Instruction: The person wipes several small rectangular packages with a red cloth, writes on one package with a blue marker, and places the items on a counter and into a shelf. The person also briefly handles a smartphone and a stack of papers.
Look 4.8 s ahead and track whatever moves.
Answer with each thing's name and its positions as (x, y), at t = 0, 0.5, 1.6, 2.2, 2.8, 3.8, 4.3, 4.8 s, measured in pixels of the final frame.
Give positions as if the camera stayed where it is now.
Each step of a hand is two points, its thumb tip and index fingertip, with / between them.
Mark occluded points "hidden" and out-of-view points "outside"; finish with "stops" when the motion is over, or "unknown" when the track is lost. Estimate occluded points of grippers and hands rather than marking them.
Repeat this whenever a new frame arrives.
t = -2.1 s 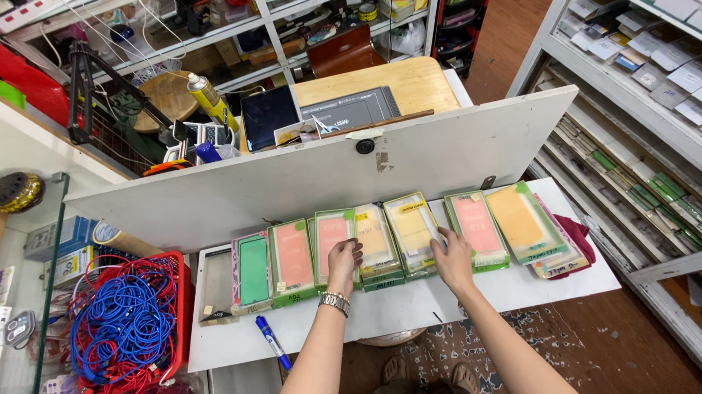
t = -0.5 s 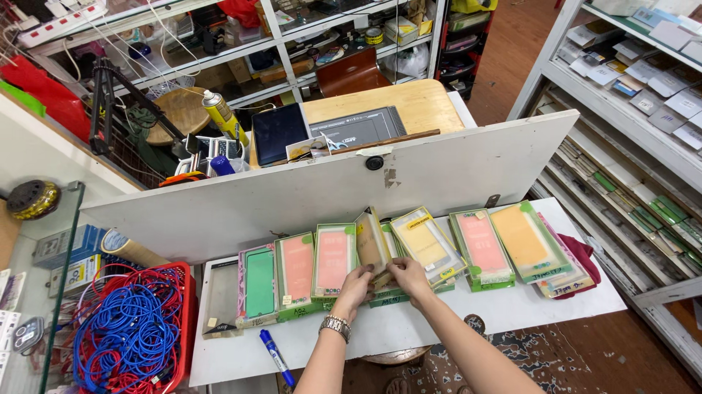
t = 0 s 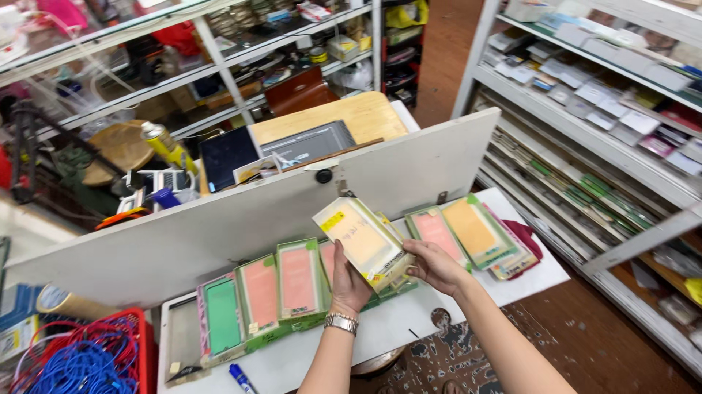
clear yellow plastic package: (360, 241) (389, 237) (330, 240) (350, 264) stops
stack of screen protectors in white sleeves: (361, 241) (387, 238) (432, 272) (413, 299) (409, 280) (400, 268) (409, 280) (415, 310)
yellow screen protector with black border: hidden hidden hidden hidden hidden hidden (410, 259) (447, 240)
left hand: (336, 241)/(365, 233) (385, 229)/(399, 222) (334, 240)/(327, 228) (395, 251)/(399, 252) (401, 263)/(409, 258) (389, 245)/(394, 246) (411, 259)/(409, 265) (421, 287)/(418, 290)
right hand: (409, 241)/(400, 245) (440, 258)/(429, 261) (455, 281)/(448, 275) (432, 278)/(427, 264) (419, 267)/(421, 257) (417, 290)/(414, 283) (436, 253)/(438, 246) (476, 215)/(470, 209)

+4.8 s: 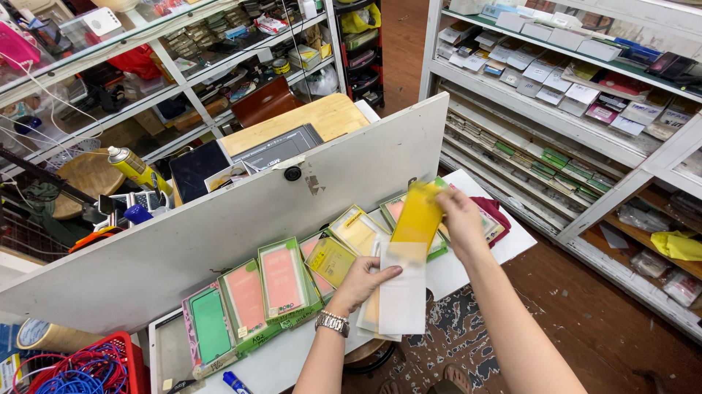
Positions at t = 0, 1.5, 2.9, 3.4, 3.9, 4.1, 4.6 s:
stack of screen protectors in white sleeves: (395, 292) (396, 295) (390, 283) (388, 291) (379, 287) stops
yellow screen protector with black border: (417, 222) (406, 245) (429, 212) (412, 208) (415, 217) (409, 225) (406, 225)
left hand: (397, 269)/(396, 273) (386, 260)/(391, 257) (384, 261)/(386, 262) (396, 271)/(392, 263) (385, 260)/(386, 260) stops
right hand: (440, 194)/(435, 190) (451, 211)/(436, 220) (457, 197)/(455, 194) (444, 199)/(444, 190) (438, 201)/(436, 192) (428, 204)/(427, 188) (424, 204)/(425, 189)

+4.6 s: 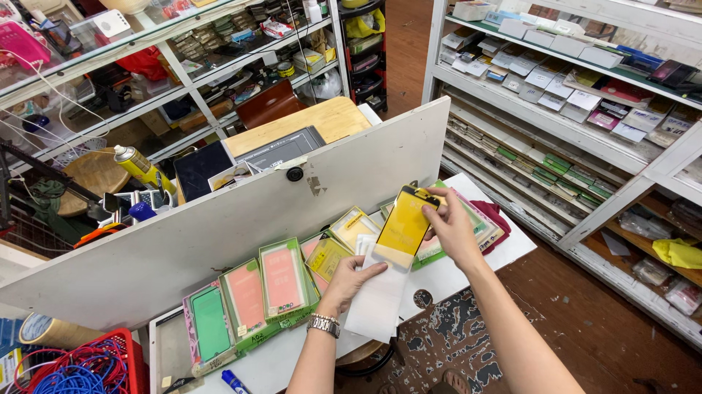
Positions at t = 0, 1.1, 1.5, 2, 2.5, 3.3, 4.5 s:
clear yellow plastic package: (328, 259) (328, 259) (328, 259) (328, 259) (328, 259) (324, 276) (165, 341)
stack of screen protectors in white sleeves: (378, 293) (377, 268) (347, 258) (248, 324) (171, 360) (168, 361) hidden
left hand: (384, 266)/(385, 267) (368, 257)/(338, 244) (338, 286)/(319, 277) (254, 330)/(245, 319) (174, 367)/(165, 362) (296, 282)/(302, 275) (176, 371)/(171, 364)
right hand: (423, 208)/(425, 192) (385, 249)/(384, 233) (355, 267)/(350, 249) (261, 323)/(260, 306) (214, 338)/(212, 330) (342, 255)/(344, 249) (244, 315)/(242, 304)

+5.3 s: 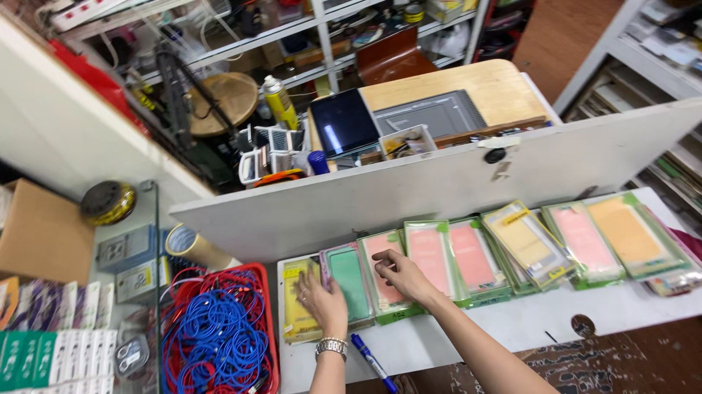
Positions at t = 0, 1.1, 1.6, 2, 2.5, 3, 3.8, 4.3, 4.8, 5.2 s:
stack of green packages with pink inserts: hidden outside outside outside outside outside (659, 205) (655, 200) (666, 209) outside
left hand: (331, 279)/(308, 266) (652, 274)/(651, 267) outside outside outside outside (650, 199)/(648, 202) (632, 204)/(633, 208) (622, 204)/(609, 207) (683, 192)/(684, 199)
right hand: (378, 267)/(375, 260) (658, 281)/(646, 267) outside outside outside outside (654, 217)/(646, 216) (686, 212)/(666, 212) (680, 222)/(664, 227) outside

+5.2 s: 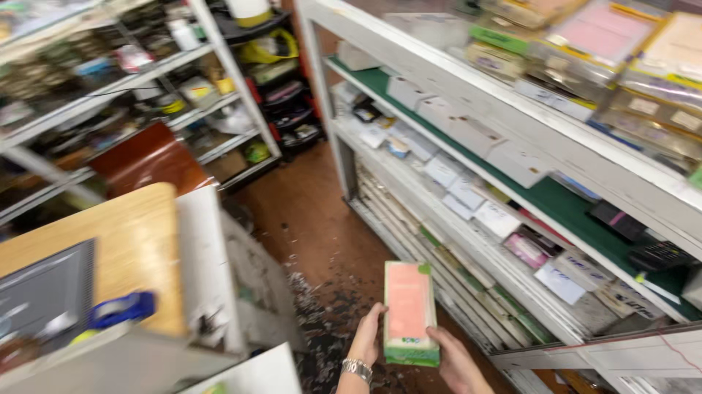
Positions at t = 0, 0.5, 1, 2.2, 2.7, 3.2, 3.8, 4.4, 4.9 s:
stack of green packages with pink inserts: (409, 310) (341, 359) outside outside outside outside outside outside outside
left hand: (384, 306)/(395, 308) (311, 364)/(327, 357) outside outside outside outside outside outside outside
right hand: (432, 328)/(422, 325) (379, 365)/(371, 363) outside outside outside outside outside/(270, 374) outside outside

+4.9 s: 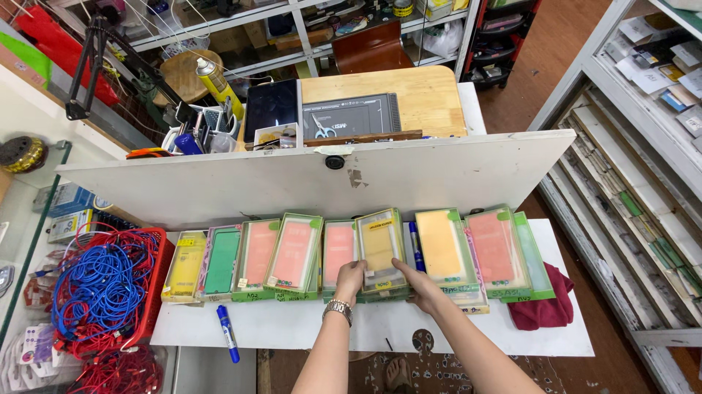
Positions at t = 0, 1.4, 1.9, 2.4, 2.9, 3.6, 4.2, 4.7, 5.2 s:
stack of green packages with pink inserts: (501, 253) (501, 253) (501, 253) (501, 253) (501, 253) (494, 251) (490, 252) (490, 252) (472, 249)
stack of packages with orange top insert: (444, 251) (439, 256) (439, 248) (419, 244) (390, 249) (392, 257) stops
yellow-labelled package with white-framed protector: (381, 248) (344, 251) stops
dark red cloth: (545, 303) (545, 303) (545, 303) (545, 303) (545, 303) (536, 298) (556, 293) (621, 281) (573, 292)
left hand: (364, 262)/(366, 266) (423, 263)/(414, 275) (440, 265)/(437, 275) (421, 273)/(408, 268) (391, 259)/(372, 260) (482, 258)/(476, 248) (531, 286)/(534, 269) (551, 232)/(554, 225) (472, 244)/(437, 235)
right hand: (395, 260)/(393, 273) (473, 243)/(479, 242) (471, 258)/(466, 263) (436, 266)/(444, 253) (405, 260)/(412, 253) (538, 281)/(551, 281) (559, 271)/(556, 274) (560, 228)/(557, 216) (539, 242)/(534, 241)

